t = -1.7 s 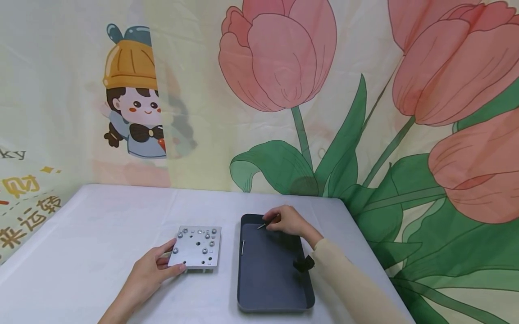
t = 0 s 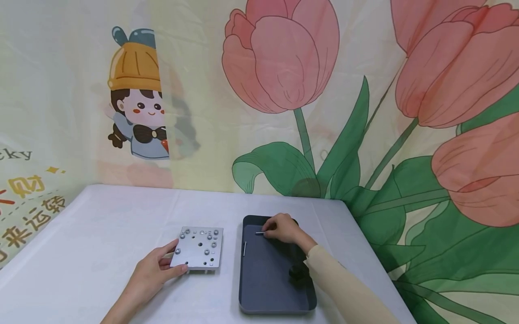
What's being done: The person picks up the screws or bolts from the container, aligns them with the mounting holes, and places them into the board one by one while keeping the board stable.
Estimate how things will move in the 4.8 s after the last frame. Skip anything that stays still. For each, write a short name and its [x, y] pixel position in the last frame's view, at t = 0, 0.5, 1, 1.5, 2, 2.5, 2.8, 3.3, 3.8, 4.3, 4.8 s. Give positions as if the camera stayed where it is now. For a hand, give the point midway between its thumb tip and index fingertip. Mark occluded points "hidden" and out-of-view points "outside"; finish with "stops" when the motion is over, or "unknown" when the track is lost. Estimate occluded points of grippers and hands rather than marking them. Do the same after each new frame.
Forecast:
silver bolt: [260, 233] [262, 232] [256, 229] [243, 232] [227, 240] [217, 248] [214, 252] [212, 255] [212, 257] stops
right hand: [261, 234] [261, 232] [255, 228] [239, 232] [224, 240] [214, 248] [211, 253] [209, 257] [209, 259] [211, 258] [240, 235]

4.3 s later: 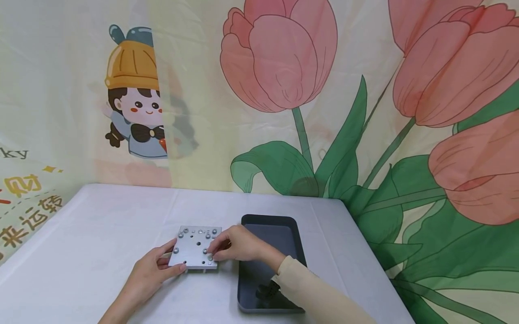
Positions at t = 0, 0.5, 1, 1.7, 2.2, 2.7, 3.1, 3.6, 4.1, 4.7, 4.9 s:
silver bolt: [243, 248] [243, 248] [243, 248] [244, 254] [247, 255] [248, 247] [242, 241] [226, 238] [211, 247] [206, 255] [204, 256]
right hand: [209, 257] [238, 235] [246, 242] [245, 252] [246, 251] [245, 245] [239, 239] [224, 236] [209, 245] [203, 253] [202, 255]

